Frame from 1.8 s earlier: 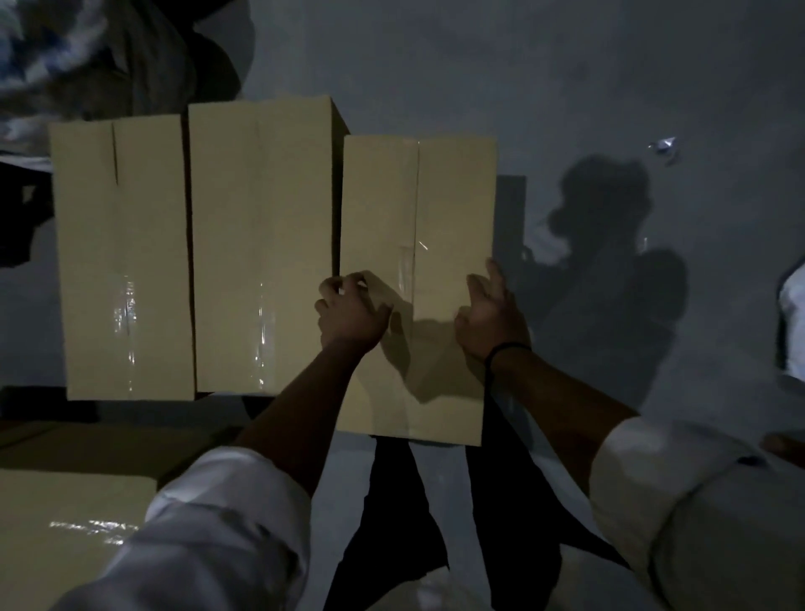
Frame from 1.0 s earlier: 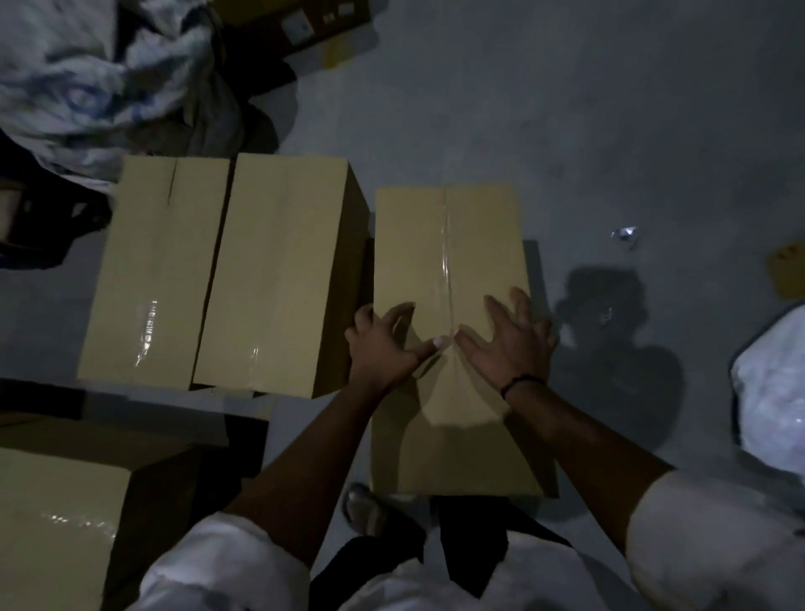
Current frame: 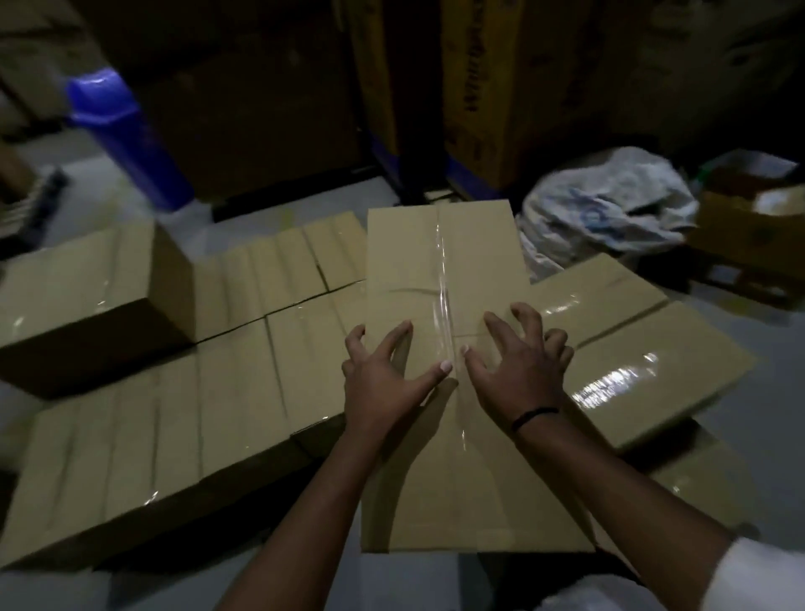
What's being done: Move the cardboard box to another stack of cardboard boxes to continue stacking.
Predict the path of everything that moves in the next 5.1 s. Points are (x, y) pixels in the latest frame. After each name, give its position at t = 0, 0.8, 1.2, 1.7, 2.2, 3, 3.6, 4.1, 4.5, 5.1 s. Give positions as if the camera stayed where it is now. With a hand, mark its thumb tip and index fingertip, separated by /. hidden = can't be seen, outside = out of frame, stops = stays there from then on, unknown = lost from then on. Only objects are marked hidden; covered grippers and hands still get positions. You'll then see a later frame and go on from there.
taped brown cardboard box: (455, 359) (305, 358) (260, 355) (253, 344) (252, 336) (236, 307) (234, 298) (226, 267) (225, 259) (224, 257)
left hand: (449, 367)/(408, 322) (254, 327)/(214, 321) (173, 333)/(144, 323) (153, 318)/(137, 306) (174, 314)/(156, 295) (167, 298)/(157, 269) (163, 308)/(156, 281) (150, 312)/(154, 285) (150, 299)/(145, 291) (150, 291)/(147, 291)
right hand: (468, 350)/(487, 318) (271, 316)/(280, 294) (194, 320)/(212, 299) (172, 312)/(198, 292) (184, 303)/(210, 284) (185, 283)/(206, 269) (187, 329)/(194, 295) (198, 294)/(193, 269) (200, 287)/(195, 264) (201, 284)/(196, 262)

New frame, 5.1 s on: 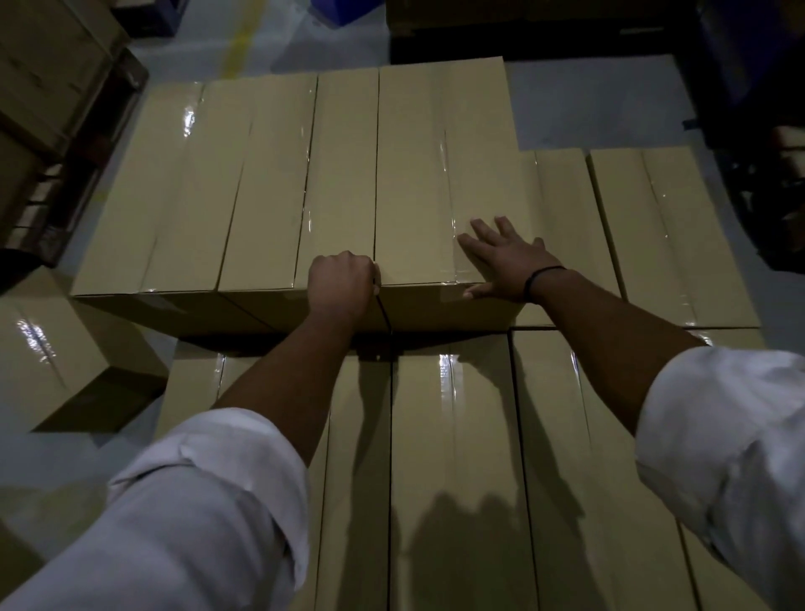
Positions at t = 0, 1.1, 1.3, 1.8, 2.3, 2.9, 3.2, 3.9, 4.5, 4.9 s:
taped brown cardboard box: (447, 179) (452, 184) (454, 201) stops
left hand: (374, 282)/(365, 276) (401, 325)/(402, 288) (487, 404)/(487, 370) outside outside unknown
right hand: (468, 296)/(462, 234) (526, 289)/(554, 254) (569, 342)/(593, 301) outside outside unknown

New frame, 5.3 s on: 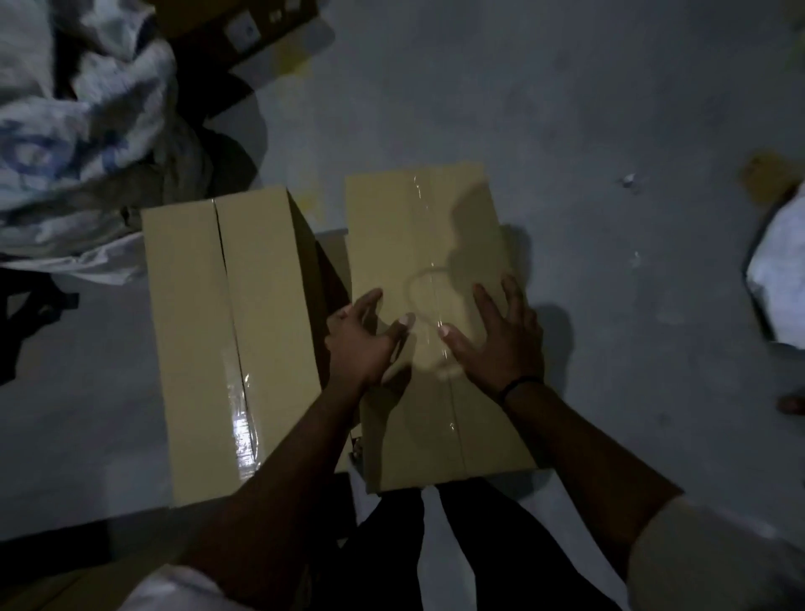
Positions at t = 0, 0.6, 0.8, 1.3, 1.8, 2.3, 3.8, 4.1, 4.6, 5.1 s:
taped brown cardboard box: (438, 321) (441, 304) (368, 360) outside outside outside outside outside outside outside
left hand: (414, 312)/(382, 289) (529, 537)/(360, 292) unknown
right hand: (445, 326)/(478, 285) (493, 388)/(568, 206) outside/(560, 244) unknown

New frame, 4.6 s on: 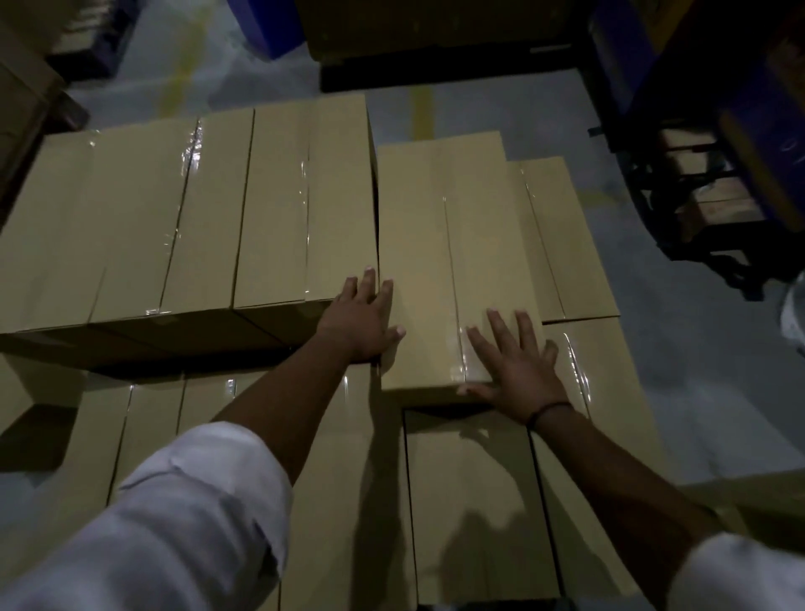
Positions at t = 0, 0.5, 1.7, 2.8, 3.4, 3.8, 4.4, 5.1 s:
taped brown cardboard box: (455, 262) (440, 196) (439, 192) (444, 187) (444, 225) stops
left hand: (403, 324)/(388, 274) (379, 310)/(379, 274) (372, 299)/(380, 262) (412, 322)/(395, 276) (647, 492)/(580, 438) outside outside outside
right hand: (459, 389)/(473, 325) (454, 305)/(459, 249) (476, 255)/(501, 222) (492, 306)/(489, 270) (701, 484)/(712, 409) outside outside outside

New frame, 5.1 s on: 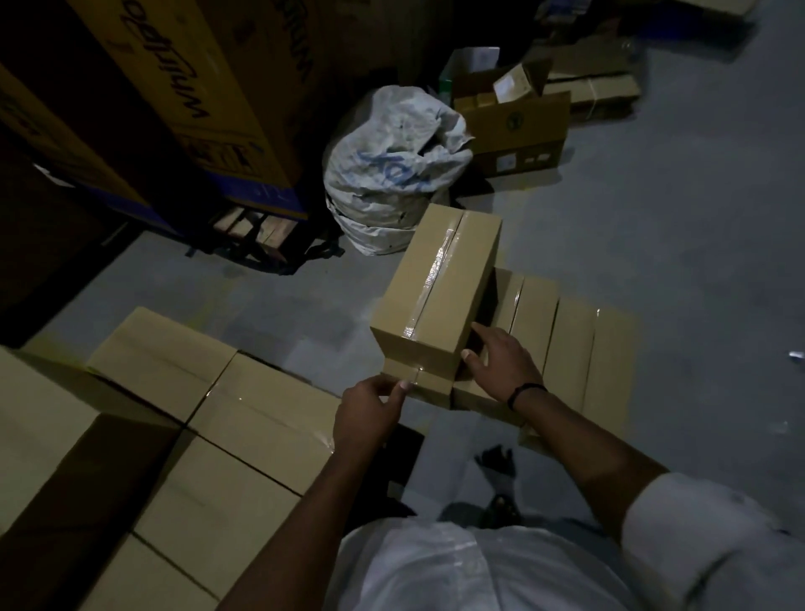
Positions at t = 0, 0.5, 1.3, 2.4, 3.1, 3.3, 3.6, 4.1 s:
taped brown cardboard box: (439, 283) (439, 283) (444, 275) (404, 207) (287, 292) (253, 335) (196, 381) (195, 366)
left hand: (404, 379)/(402, 384) (392, 309)/(388, 317) (422, 285)/(416, 270) (391, 194)/(373, 186) (286, 294)/(243, 290) (241, 344)/(196, 344) (164, 408)/(120, 402) (162, 394)/(130, 384)
right hand: (466, 351)/(475, 323) (450, 299)/(464, 284) (445, 283)/(460, 273) (409, 194)/(422, 181) (292, 268)/(286, 240) (246, 314)/(237, 284) (165, 366)/(164, 333) (168, 359)/(172, 325)

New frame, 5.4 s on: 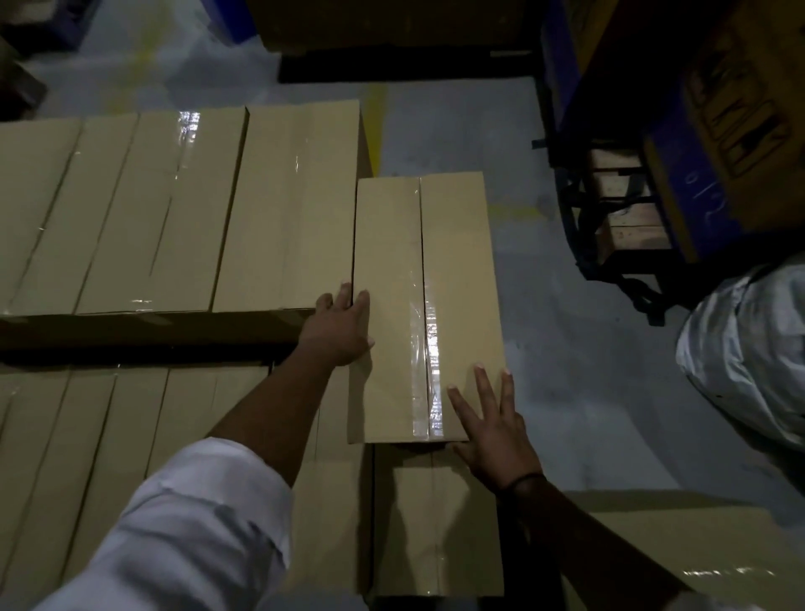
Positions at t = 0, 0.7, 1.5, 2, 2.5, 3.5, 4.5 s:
taped brown cardboard box: (426, 305) (417, 187) (423, 187) (422, 196) (420, 193) (402, 221) hidden
left hand: (373, 341)/(363, 288) (350, 301)/(353, 291) (366, 284)/(354, 274) (341, 288)/(352, 282) (358, 292)/(351, 270) (371, 440)/(381, 423) outside
right hand: (451, 441)/(453, 384) (445, 297)/(443, 255) (441, 285)/(477, 242) (445, 297)/(476, 251) (469, 263)/(497, 237) (447, 382)/(491, 344) outside

